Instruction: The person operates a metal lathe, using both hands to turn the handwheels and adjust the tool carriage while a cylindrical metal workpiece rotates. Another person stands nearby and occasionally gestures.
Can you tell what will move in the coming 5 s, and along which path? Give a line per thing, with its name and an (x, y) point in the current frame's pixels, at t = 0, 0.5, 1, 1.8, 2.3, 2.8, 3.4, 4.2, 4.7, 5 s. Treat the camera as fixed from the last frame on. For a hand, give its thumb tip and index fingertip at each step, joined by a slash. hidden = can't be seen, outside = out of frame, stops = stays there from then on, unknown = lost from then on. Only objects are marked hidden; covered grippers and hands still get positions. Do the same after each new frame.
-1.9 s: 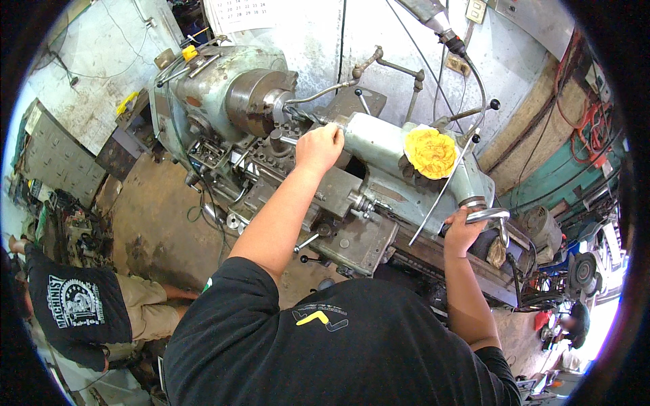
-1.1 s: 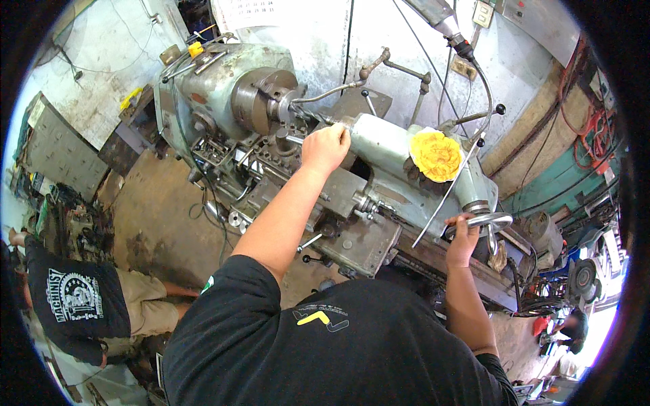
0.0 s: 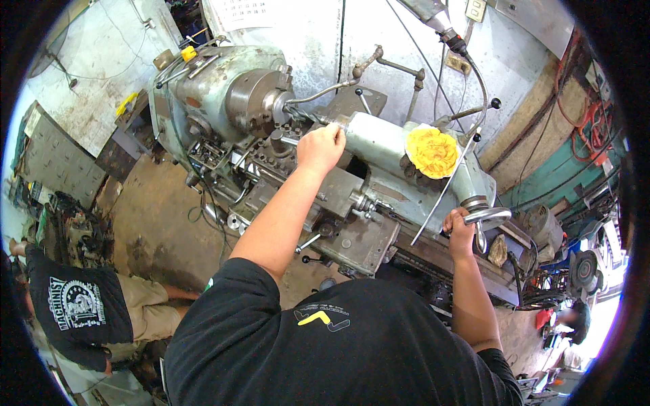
chrome tailstock handwheel: (483, 216) (482, 217) (480, 218) (475, 220) (469, 219) (467, 217) (463, 218) (458, 219) (456, 215) (453, 215)
left hand: (343, 132)/(333, 137) (342, 131)/(332, 137) (341, 131)/(332, 137) (338, 130)/(329, 134) (338, 132)/(330, 132) (491, 394)/(497, 378) (491, 314)/(484, 303) (506, 323)/(494, 311) (292, 203)/(287, 199) (322, 299)/(317, 291)
right hand: (453, 210)/(453, 218) (451, 209)/(450, 218) (440, 214)/(443, 223) (431, 223)/(438, 230) (429, 224)/(434, 224) (426, 222)/(432, 224) (424, 223)/(431, 225) (428, 238)/(436, 235) (426, 230)/(434, 226) (434, 236)/(434, 235)

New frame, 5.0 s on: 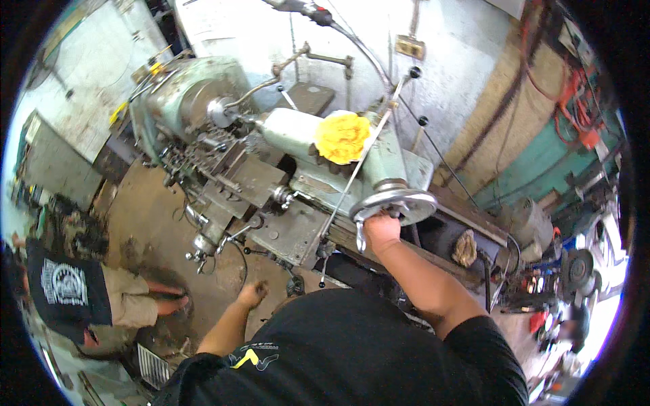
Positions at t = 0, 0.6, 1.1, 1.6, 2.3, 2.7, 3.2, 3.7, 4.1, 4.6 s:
left hand: (267, 291)/(264, 284) (340, 220)/(339, 208) (417, 209)/(408, 195) (411, 206)/(404, 193) (402, 209)/(396, 190) (401, 209)/(394, 192) (388, 210)/(379, 194) (384, 212)/(378, 196) (383, 212)/(379, 195) (370, 219)/(362, 211)
right hand: (370, 230)/(371, 229) (379, 212)/(379, 201) (386, 243)/(386, 228) (447, 197)/(438, 189) (425, 194)/(423, 192) (424, 194)/(424, 192) (404, 197)/(414, 188) (416, 191)/(418, 194) (415, 189)/(418, 193) (384, 197)/(405, 189)

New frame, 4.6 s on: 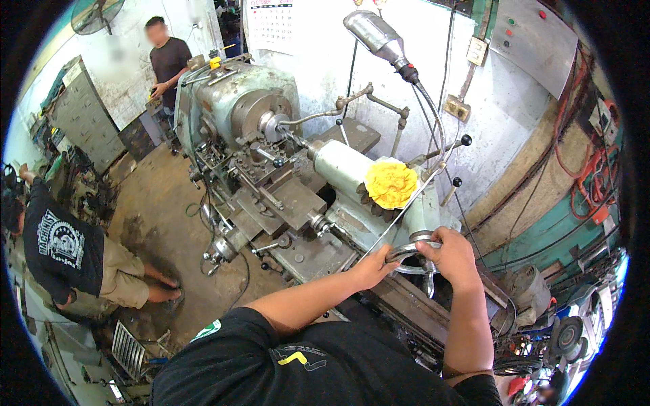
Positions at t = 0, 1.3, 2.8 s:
chrome tailstock handwheel: (414, 257) (412, 257) (432, 255)
left hand: (397, 263)/(391, 254) (398, 266)/(398, 252) (315, 165)/(310, 165)
right hand: (419, 246)/(437, 242) (398, 251)/(423, 242) (399, 252)/(416, 242)

